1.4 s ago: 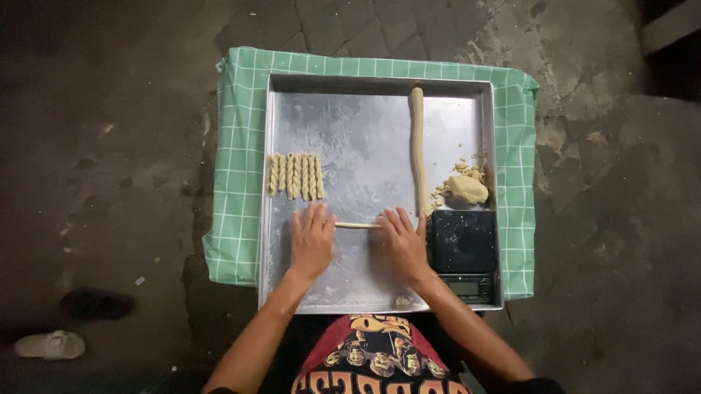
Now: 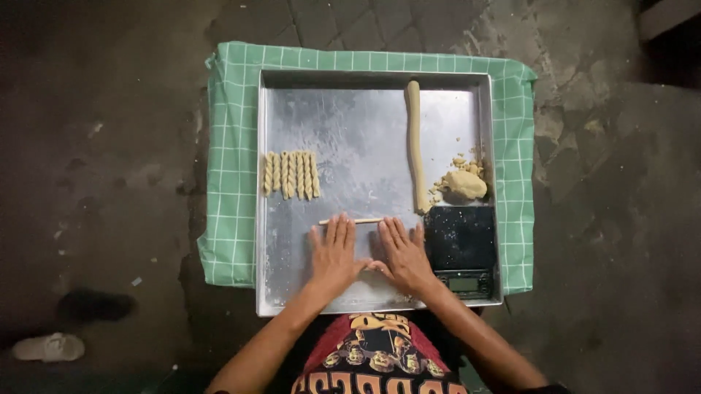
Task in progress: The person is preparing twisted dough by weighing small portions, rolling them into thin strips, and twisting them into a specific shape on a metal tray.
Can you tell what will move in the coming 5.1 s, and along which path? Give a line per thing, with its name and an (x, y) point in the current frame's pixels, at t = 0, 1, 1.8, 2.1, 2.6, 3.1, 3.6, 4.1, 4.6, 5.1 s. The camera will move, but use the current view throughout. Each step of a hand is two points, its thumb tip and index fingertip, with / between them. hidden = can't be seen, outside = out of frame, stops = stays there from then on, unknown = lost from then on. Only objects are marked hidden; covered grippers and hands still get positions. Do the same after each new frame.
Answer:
thin dough strip: (360, 221) (361, 216) (358, 207) (359, 209) (357, 215) stops
left hand: (373, 262)/(352, 222) (348, 250)/(343, 212) (366, 239)/(359, 207) (371, 252)/(356, 213) (390, 248)/(385, 216) (384, 256)/(384, 222) (379, 262)/(356, 220) (355, 266)/(337, 216) (351, 258)/(336, 214) (359, 251)/(335, 212)
right hand: (372, 263)/(380, 225) (339, 258)/(349, 213) (349, 248)/(358, 206) (350, 253)/(359, 209) (371, 255)/(384, 211) (373, 261)/(386, 219) (372, 260)/(386, 220) (347, 269)/(360, 223) (330, 261)/(340, 213) (351, 253)/(366, 210)

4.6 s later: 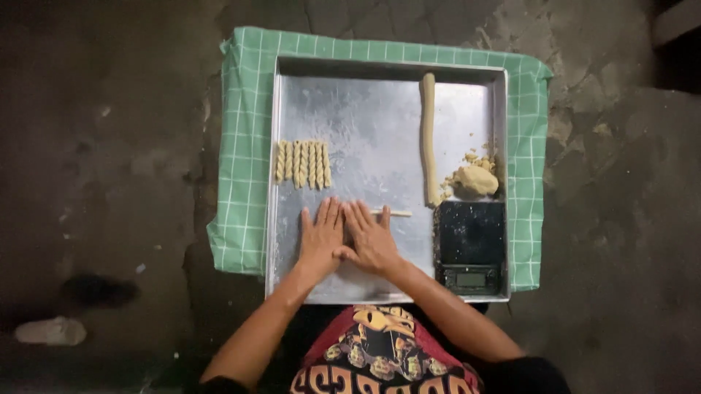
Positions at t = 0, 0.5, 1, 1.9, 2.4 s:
left hand: (355, 252)/(341, 207) (363, 245)/(341, 205) (368, 250)/(362, 210) (376, 245)/(377, 206) (345, 250)/(342, 217)
right hand: (334, 253)/(346, 206) (355, 246)/(371, 204) (354, 251)/(366, 207) (372, 246)/(387, 205) (328, 266)/(337, 216)

